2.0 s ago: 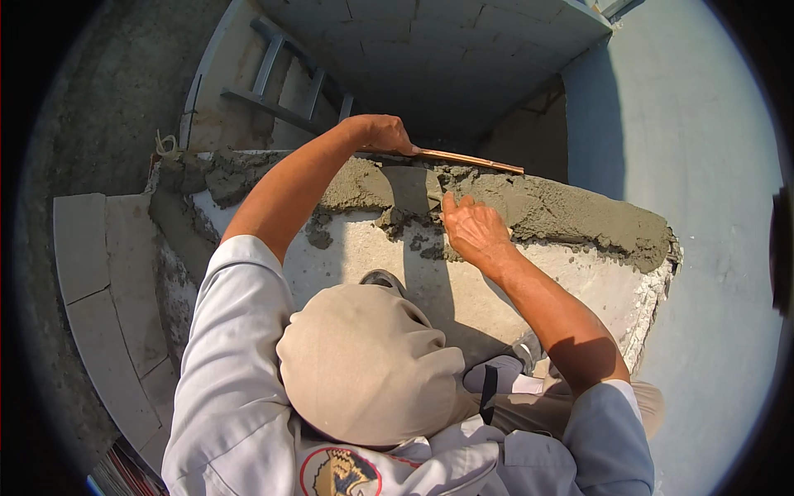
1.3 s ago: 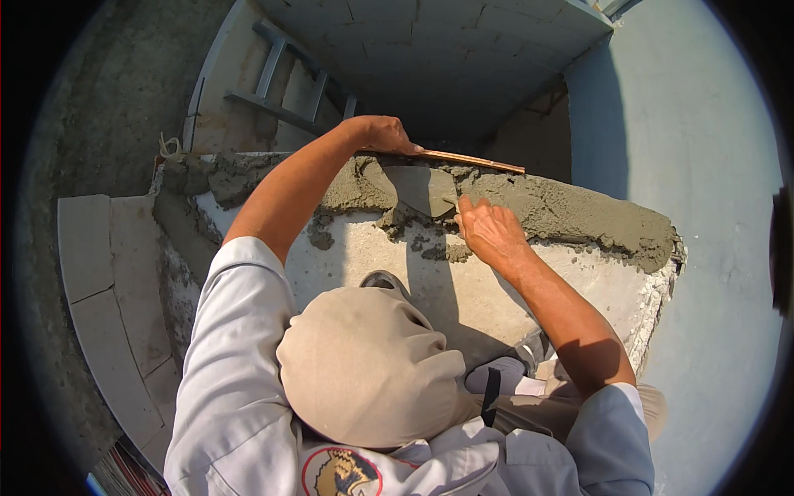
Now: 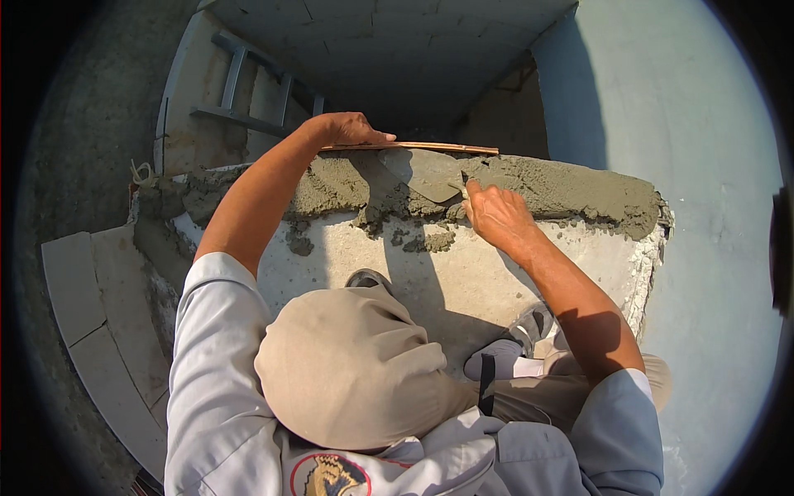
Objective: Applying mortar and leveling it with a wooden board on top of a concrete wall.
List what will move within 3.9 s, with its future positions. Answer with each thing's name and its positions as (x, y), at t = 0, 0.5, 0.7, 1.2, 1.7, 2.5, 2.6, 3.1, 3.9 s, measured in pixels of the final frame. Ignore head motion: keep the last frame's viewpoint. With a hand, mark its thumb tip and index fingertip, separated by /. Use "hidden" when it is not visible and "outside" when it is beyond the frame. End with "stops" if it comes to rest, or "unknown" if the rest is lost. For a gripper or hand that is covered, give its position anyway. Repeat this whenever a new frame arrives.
steel trowel with pale handle: (428, 174) (438, 249) (393, 245) (426, 204) (418, 173) (440, 258) (453, 238) (482, 202) (492, 217)
right hand: (468, 202)/(476, 192) (492, 261)/(500, 247) (436, 260)/(446, 247) (467, 220)/(476, 212) (469, 200)/(474, 184) (486, 267)/(496, 255) (497, 256)/(506, 243) (526, 218)/(536, 209) (522, 265)/(531, 258)

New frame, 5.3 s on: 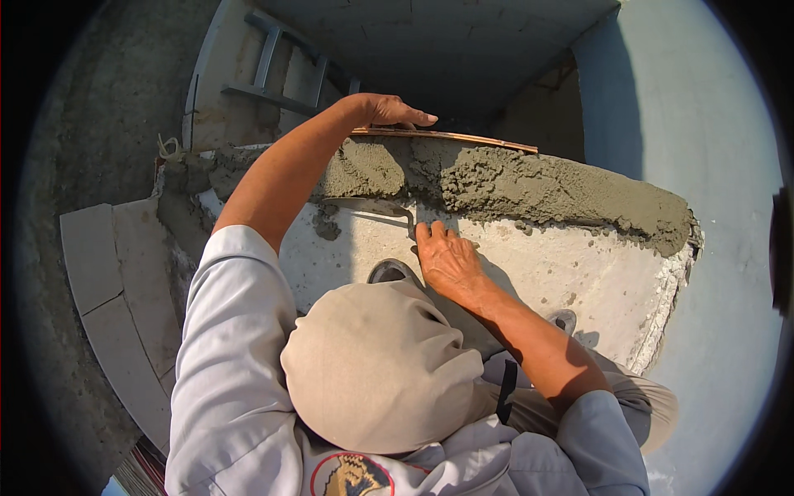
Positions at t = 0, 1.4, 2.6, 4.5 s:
steel trowel with pale handle: (370, 207) (480, 233) (491, 201) (475, 216)
right hand: (431, 246)/(432, 237) (537, 251)/(541, 234) (541, 230)/(543, 210) (528, 227)/(537, 214)

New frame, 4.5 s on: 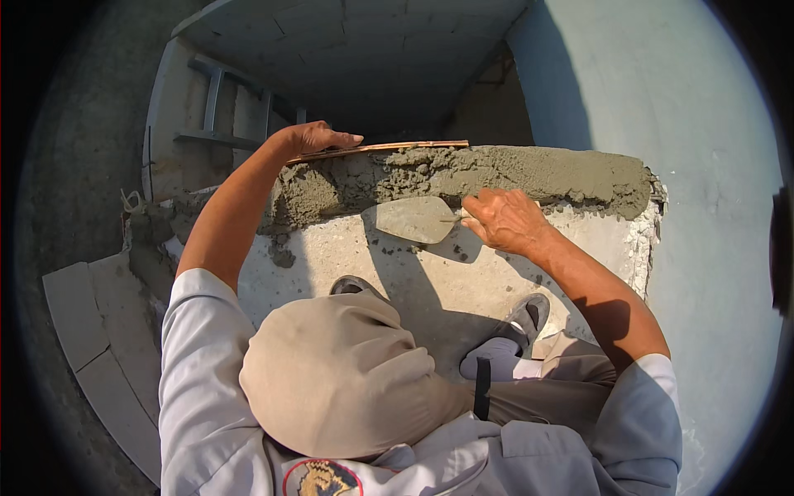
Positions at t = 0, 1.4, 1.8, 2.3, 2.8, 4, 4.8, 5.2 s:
steel trowel with pale handle: (418, 219) (383, 204) (383, 187) (505, 190) (621, 203) (501, 224) (398, 190) (453, 191)
left hand: (362, 143)/(346, 149) (366, 139)/(349, 150) (367, 138)/(349, 153) (358, 139)/(342, 152) (355, 137)/(335, 151) (360, 138)/(341, 151) (360, 118)/(347, 154) (363, 121)/(349, 151)
right hand: (473, 219)/(479, 205) (394, 256)/(408, 255) (420, 231)/(432, 223) (535, 242)/(546, 233) (592, 227)/(602, 231) (473, 265)/(471, 272) (444, 241)/(450, 217) (478, 244)/(488, 232)

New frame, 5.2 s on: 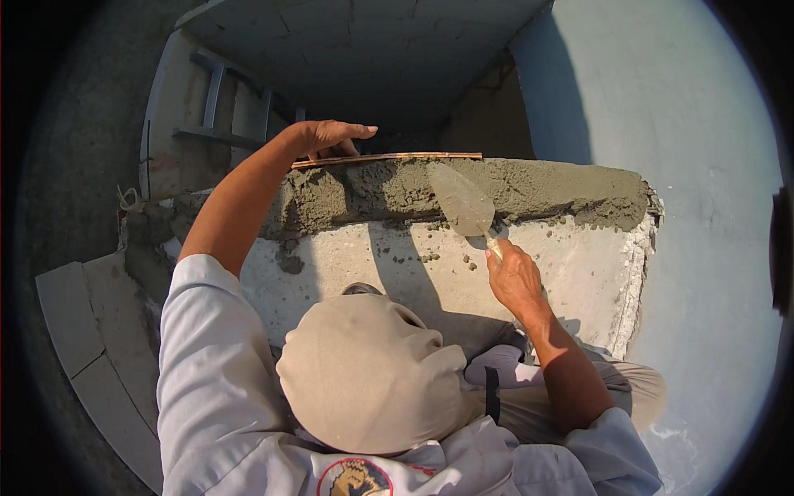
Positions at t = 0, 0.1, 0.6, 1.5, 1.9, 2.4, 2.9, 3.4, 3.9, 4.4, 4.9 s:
steel trowel with pale handle: (464, 202) (467, 205) (377, 213) (380, 201) (507, 206) (481, 175) (386, 207) (513, 183) (501, 169) (443, 205) (468, 181)
right hand: (487, 254)/(496, 242) (479, 262)/(486, 258) (388, 271)/(401, 268) (415, 250)/(430, 239) (528, 259)/(539, 252) (490, 233)/(501, 227) (436, 245)/(447, 235) (541, 233)/(550, 229) (518, 227)/(526, 217) (503, 237)/(512, 228) (498, 233)/(508, 231)

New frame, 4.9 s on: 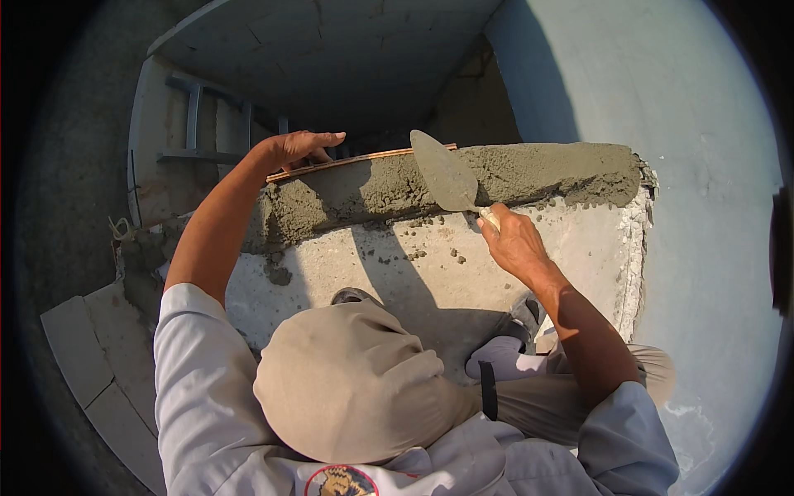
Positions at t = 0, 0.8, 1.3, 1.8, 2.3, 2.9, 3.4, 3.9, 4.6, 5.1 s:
steel trowel with pale handle: (445, 174) (488, 140) (483, 133) (495, 122) (483, 107) (355, 120) (277, 222) (197, 184) (138, 230) (148, 263)
plywood board: (361, 157) (360, 158) (358, 160) (352, 160) (338, 145) (113, 273) (200, 416) (160, 380) (143, 437) (161, 479)
left hand: (344, 136)/(330, 163) (343, 150)/(331, 161) (319, 176)/(328, 166) (303, 176)/(322, 166) (274, 149)/(288, 141) (114, 354)/(115, 335) (242, 466)/(233, 453) (210, 427)/(202, 414) (176, 476)/(169, 464) outside/(179, 495)
right hand: (481, 224)/(492, 220) (511, 192)/(523, 192) (514, 185)/(524, 182) (523, 175)/(533, 178) (515, 156)/(525, 158) (426, 153)/(430, 136) (346, 229)/(342, 209) (260, 190)/(260, 166) (192, 217)/(184, 191) (195, 241)/(187, 221)

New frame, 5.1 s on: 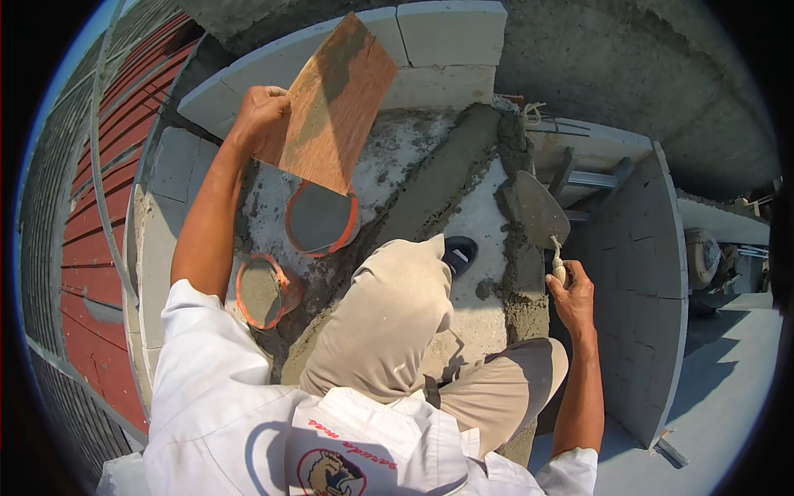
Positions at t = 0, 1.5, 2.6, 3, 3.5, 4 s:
steel trowel with pale handle: (542, 212) (486, 184) (470, 194) stops
plywood board: (328, 105) (357, 162) stops
left hand: (284, 110)/(292, 107) (491, 218)/(497, 216) (452, 254)/(460, 253) stops
right hand: (550, 276)/(561, 267) (554, 210)/(553, 200) (536, 199)/(535, 200) (539, 204)/(535, 197) stops

